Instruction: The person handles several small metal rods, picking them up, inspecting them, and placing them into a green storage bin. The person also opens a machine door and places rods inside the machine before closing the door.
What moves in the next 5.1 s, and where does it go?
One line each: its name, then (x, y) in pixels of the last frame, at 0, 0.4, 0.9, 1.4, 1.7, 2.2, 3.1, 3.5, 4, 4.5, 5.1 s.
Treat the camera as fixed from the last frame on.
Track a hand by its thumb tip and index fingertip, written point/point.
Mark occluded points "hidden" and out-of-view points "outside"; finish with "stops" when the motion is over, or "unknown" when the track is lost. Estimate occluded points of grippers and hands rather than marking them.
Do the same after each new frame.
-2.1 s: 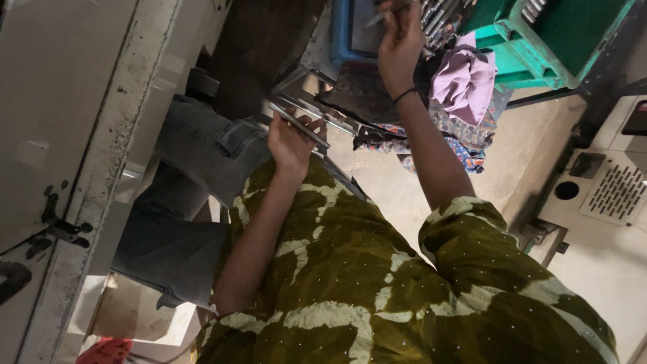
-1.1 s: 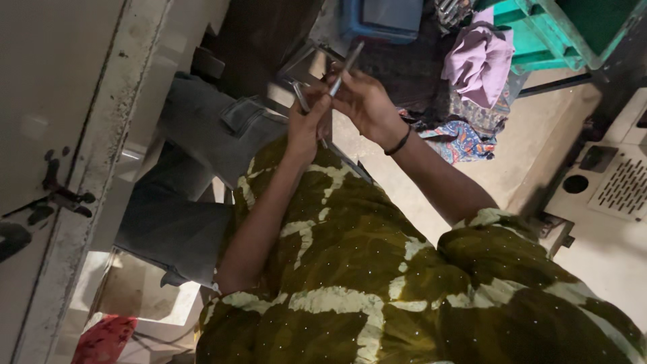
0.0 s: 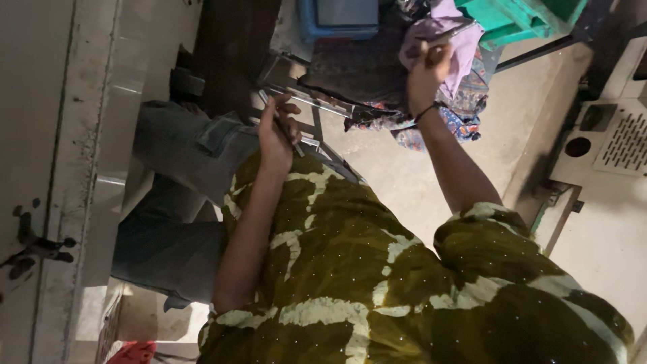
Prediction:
pink cloth: (445, 49) (392, 64) (391, 56) (326, 23) (345, 14) (370, 25) (451, 48) stops
small metal rod: (447, 33) (302, 104) (299, 116) (295, 116) (301, 115) (297, 117) (357, 39) outside outside outside outside
left hand: (270, 100)/(289, 98) (298, 105)/(303, 100) (275, 100)/(287, 106) (273, 102)/(286, 107) (278, 102)/(291, 109) (275, 102)/(288, 109) (271, 103)/(278, 99) (270, 104)/(279, 104) (270, 103)/(284, 104) stops
right hand: (420, 43)/(430, 40) (310, 127)/(307, 114) (380, 68)/(388, 53) (339, 25)/(342, 2) (350, 25)/outside (377, 45)/(368, 35) (351, 59)/(343, 59) (364, 7)/outside outside outside outside

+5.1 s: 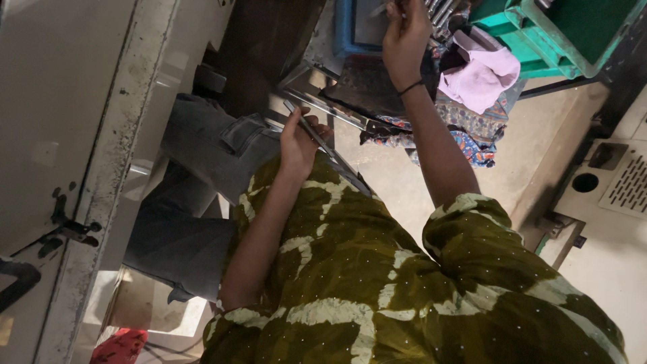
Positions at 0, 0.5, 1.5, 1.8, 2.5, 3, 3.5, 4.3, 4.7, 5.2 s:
small metal rod: (384, 8) (383, 7) (311, 111) (316, 116) (300, 132) stops
small metal rod: (309, 128) (309, 128) (296, 118) (299, 128) (372, 71) (381, 41) (404, 12) (389, 15) (385, 23) (380, 34)
left hand: (296, 110)/(310, 112) (295, 110)/(308, 112) (289, 108)/(312, 96) (308, 109)/(313, 92) (299, 109)/(308, 93) (298, 108)/(308, 92) (301, 108)/(309, 93) stops
right hand: (392, 4)/(395, 0) (392, 4)/(395, 0) (312, 152)/(309, 141) (320, 121)/(322, 112) (360, 68)/(348, 65) (383, 41)/(380, 33) (397, 16)/(401, 13) (397, 11)/(400, 10) (400, 10)/(405, 16) (399, 9)/(404, 15)

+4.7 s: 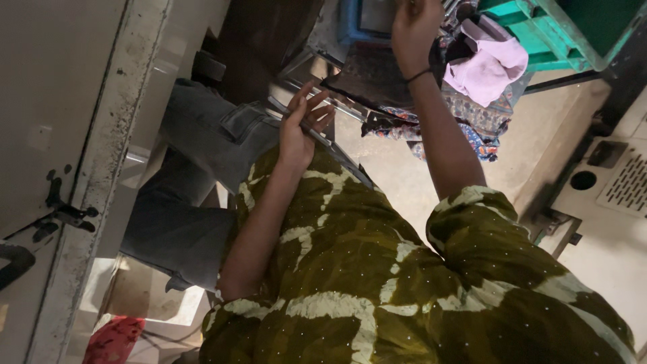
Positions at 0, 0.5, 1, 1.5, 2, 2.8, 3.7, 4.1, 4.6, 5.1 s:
small metal rod: (300, 121) (300, 122) (306, 112) (305, 101) (313, 90) outside (381, 22) (339, 75) (315, 89) (314, 92)
small metal rod: (387, 9) (381, 20) (376, 31) (322, 89) (320, 85) outside (388, 18) (347, 69) (324, 89) (323, 90)
left hand: (301, 99)/(311, 84) (301, 99)/(311, 84) (296, 95)/(308, 91) (304, 95)/(312, 88) (305, 98)/(316, 88) (292, 98)/(318, 88) (294, 97)/(319, 87) (295, 99)/(301, 81) (281, 96)/(307, 80) (300, 96)/(307, 84)
right hand: outside/(408, 1) outside/(406, 1) (359, 60)/(363, 56) (324, 107)/(323, 101) (321, 106)/(318, 93) outside (377, 36)/(392, 13) (337, 90)/(345, 78) (306, 124)/(314, 116) (309, 114)/(318, 98)

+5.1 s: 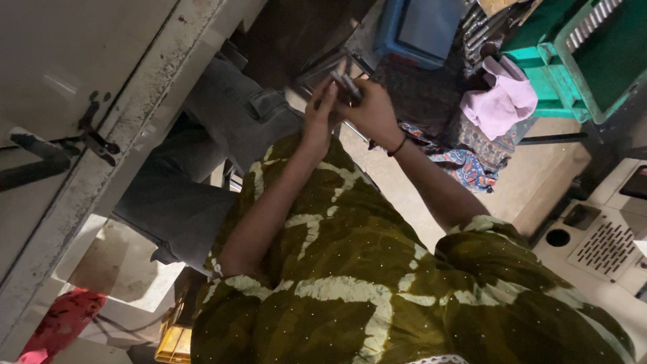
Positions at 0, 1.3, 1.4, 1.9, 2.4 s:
small metal rod: (343, 86) (367, 73) (367, 71) (377, 88) (384, 72)
small metal rod: (352, 86) (382, 80) (380, 79) (387, 87) (397, 92)
left hand: (330, 86)/(335, 79) (328, 87)/(332, 91) (331, 88)/(338, 92) (326, 88)/(348, 97) (328, 88)/(349, 99)
right hand: (334, 105)/(345, 93) (355, 85)/(357, 88) (352, 86)/(356, 88) (383, 66)/(368, 74) (391, 61)/(379, 76)

